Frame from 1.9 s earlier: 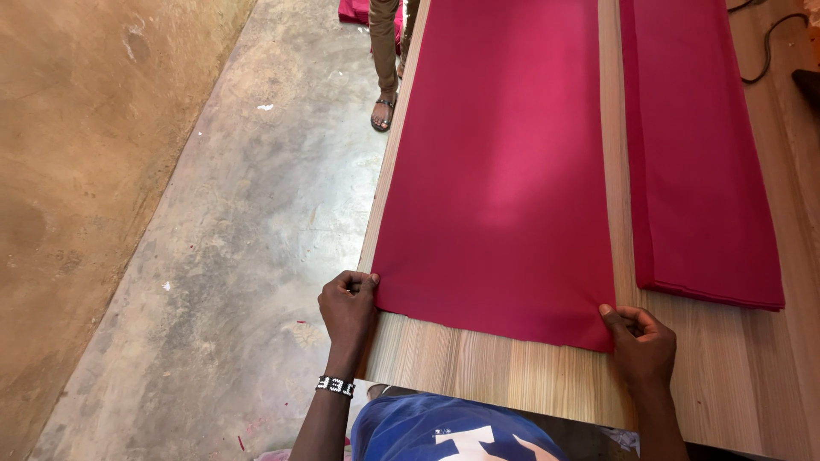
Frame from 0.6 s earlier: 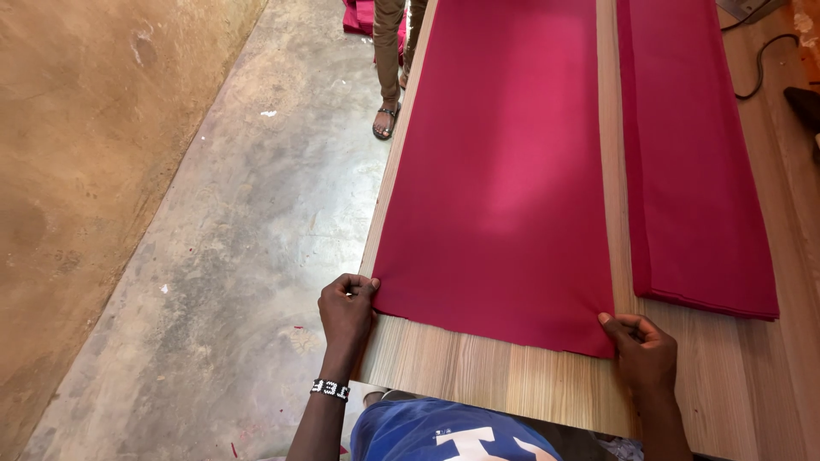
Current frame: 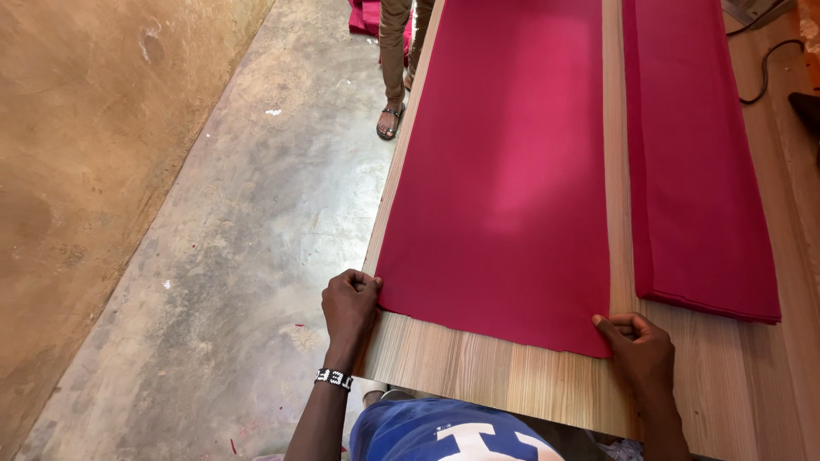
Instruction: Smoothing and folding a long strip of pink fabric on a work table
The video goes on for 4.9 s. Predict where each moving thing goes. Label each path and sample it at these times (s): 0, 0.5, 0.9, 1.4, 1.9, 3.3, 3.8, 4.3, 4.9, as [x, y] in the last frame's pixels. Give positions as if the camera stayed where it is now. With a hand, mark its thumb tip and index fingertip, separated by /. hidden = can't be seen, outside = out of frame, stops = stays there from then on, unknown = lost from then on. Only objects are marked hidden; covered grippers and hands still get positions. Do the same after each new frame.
long pink fabric strip: [507, 169] [505, 163] [516, 143] stops
long pink fabric strip: [693, 159] [693, 159] [693, 159] [693, 159] [706, 134] [563, 84] [512, 141] [510, 123] [513, 134]
left hand: [377, 280]/[374, 289] [373, 283]/[368, 291] [394, 272]/[389, 264] [402, 269]/[391, 266] [400, 260]/[385, 270] [595, 251]/[589, 241] [465, 233]/[442, 256] [392, 244]/[392, 261] [381, 260]/[380, 270]
right hand: [596, 318]/[604, 328] [596, 324]/[604, 338] [591, 314]/[599, 316] [633, 270]/[665, 256] [664, 271]/[663, 271] [592, 269]/[597, 274] [587, 268]/[600, 275] [627, 287]/[642, 301] [598, 314]/[604, 329]

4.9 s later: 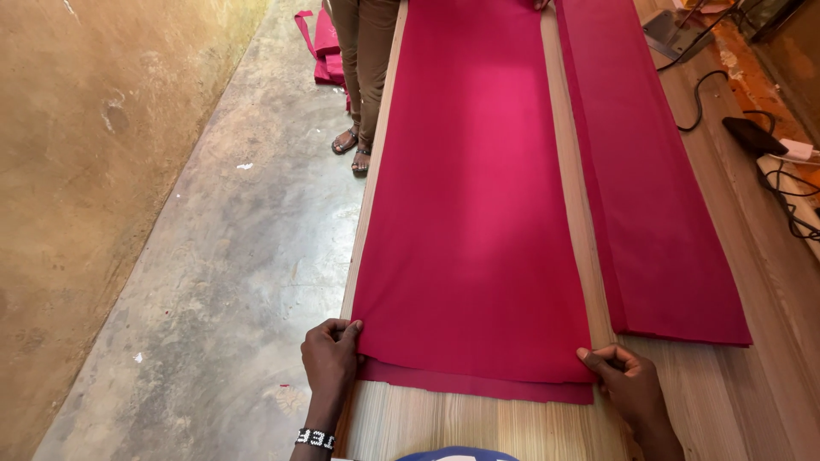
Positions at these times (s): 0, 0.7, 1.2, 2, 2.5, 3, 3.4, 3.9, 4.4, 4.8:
long pink fabric strip: [471, 192] [471, 206] [475, 219] [467, 220] [466, 218] [465, 219] [464, 219] [467, 224] [474, 216] [474, 216]
long pink fabric strip: [641, 173] [641, 173] [641, 173] [641, 173] [641, 173] [641, 173] [641, 173] [641, 173] [641, 173] [645, 195]
left hand: [358, 321]/[358, 331] [354, 334]/[353, 347] [356, 343]/[353, 355] [350, 347]/[348, 358] [352, 347]/[347, 361] [353, 349]/[347, 361] [353, 349]/[348, 362] [356, 360]/[346, 368] [354, 376]/[342, 372] [350, 356]/[334, 359]
right hand: [579, 352]/[588, 368] [576, 363]/[588, 383] [582, 372]/[593, 389] [580, 376]/[590, 388] [580, 375]/[592, 389] [580, 377]/[590, 389] [581, 380]/[590, 382] [601, 362]/[602, 365] [612, 316]/[636, 299] [640, 312]/[639, 310]

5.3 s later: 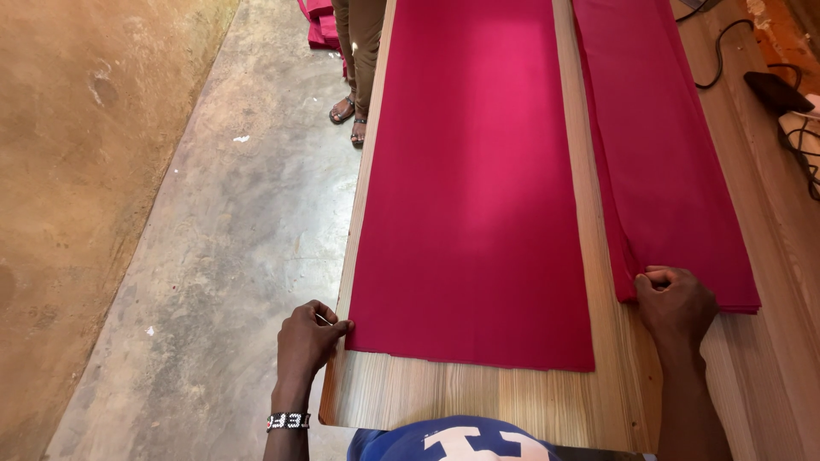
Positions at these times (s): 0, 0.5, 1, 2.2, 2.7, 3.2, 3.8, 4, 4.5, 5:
long pink fabric strip: [656, 154] [654, 149] [544, 144] [471, 172] [480, 182] [492, 179] [487, 182] [486, 181] stops
left hand: [350, 325]/[335, 328] [352, 322]/[336, 328] [541, 262]/[517, 228] [355, 276]/[359, 286] [365, 289]/[374, 305] [376, 286]/[372, 314] [370, 296]/[369, 310] [365, 294]/[364, 310] [358, 292]/[359, 306] [356, 296]/[359, 310]
right hand: [647, 278]/[644, 283] [661, 265]/[670, 283] [546, 296]/[550, 296] [621, 272]/[592, 279] [613, 278]/[608, 286] [618, 287]/[615, 305] [611, 294]/[612, 309] [609, 295]/[611, 308] [608, 296]/[610, 310] [603, 299]/[606, 317]

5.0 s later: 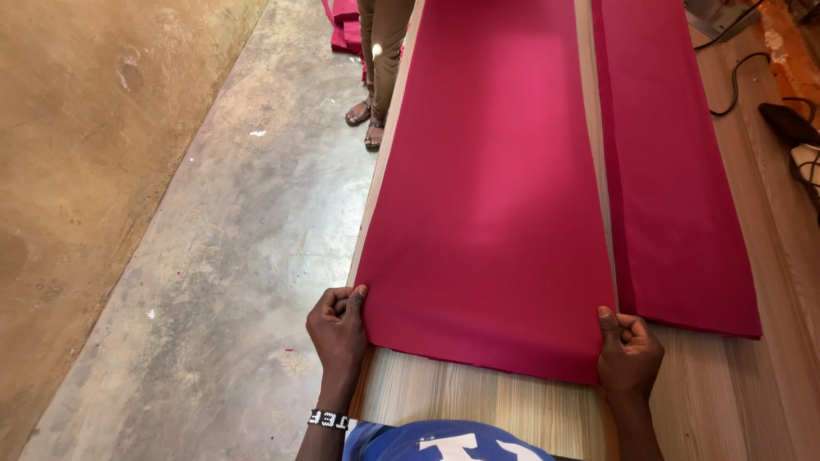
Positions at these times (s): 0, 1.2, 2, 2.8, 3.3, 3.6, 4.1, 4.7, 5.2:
long pink fabric strip: [668, 166] [668, 166] [668, 166] [671, 164] [672, 167] [657, 159] [558, 142] [481, 194] [484, 172]
left hand: [362, 286]/[363, 299] [358, 302]/[359, 314] [351, 320]/[347, 332] [352, 317]/[345, 331] [352, 317]/[346, 332] [352, 317]/[346, 331] [430, 276]/[419, 279] [463, 270]/[459, 294] [358, 275]/[370, 284]
right hand: [603, 310]/[605, 327] [585, 326]/[593, 343] [590, 351]/[599, 363] [651, 297]/[651, 296] [646, 295]/[648, 299] [645, 295]/[654, 298] [665, 300]/[672, 307] [559, 312]/[569, 310] [607, 322]/[616, 311]

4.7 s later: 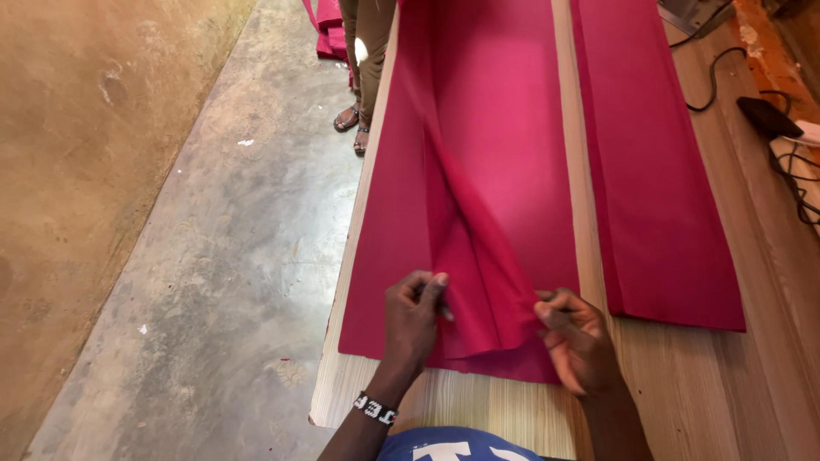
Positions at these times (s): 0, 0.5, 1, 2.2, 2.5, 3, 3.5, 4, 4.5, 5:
long pink fabric strip: [459, 199] [462, 175] [474, 176] [467, 187] [466, 188] [465, 189] [472, 194] stops
left hand: [445, 275]/[443, 299] [343, 283]/[356, 292] [362, 295]/[361, 302] [346, 308]/[345, 315] [347, 310]/[345, 318] [341, 312]/[342, 320] [342, 317]/[342, 322] [356, 306]/[342, 320] [408, 349]/[403, 323] [412, 355]/[410, 348]
right hand: [543, 311]/[553, 310] [593, 319]/[601, 308] [593, 333]/[601, 315] [577, 354]/[582, 342] [576, 356]/[581, 345] [575, 358]/[588, 365] [613, 301]/[641, 293] [619, 293]/[621, 293] [512, 377]/[513, 353] [516, 367]/[515, 359]

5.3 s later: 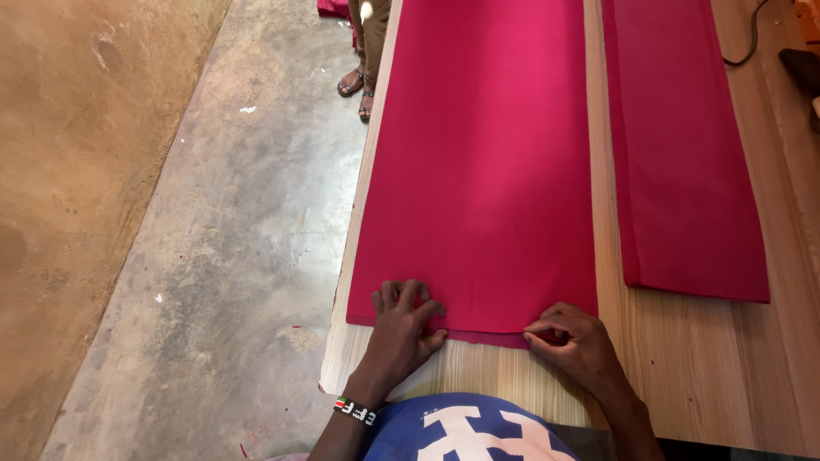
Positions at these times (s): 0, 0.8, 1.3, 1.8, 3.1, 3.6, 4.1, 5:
long pink fabric strip: [482, 164] [483, 171] [483, 172] [480, 173] [539, 151] stops
long pink fabric strip: [679, 149] [679, 149] [679, 149] [679, 149] [706, 128] [726, 127] [675, 105] [485, 145]
left hand: [446, 335]/[440, 314] [433, 329]/[434, 336] [439, 331]/[436, 338] [440, 333]/[439, 334] [436, 317]/[422, 321] [438, 315]/[425, 321] [550, 317]/[533, 289] [540, 208]/[466, 234]
right hand: [526, 339]/[525, 334] [524, 349]/[532, 348] [525, 351]/[530, 352] [524, 351]/[532, 352] [660, 267]/[668, 271] [663, 265]/[704, 270] [683, 265]/[678, 263] [489, 305]/[491, 318]

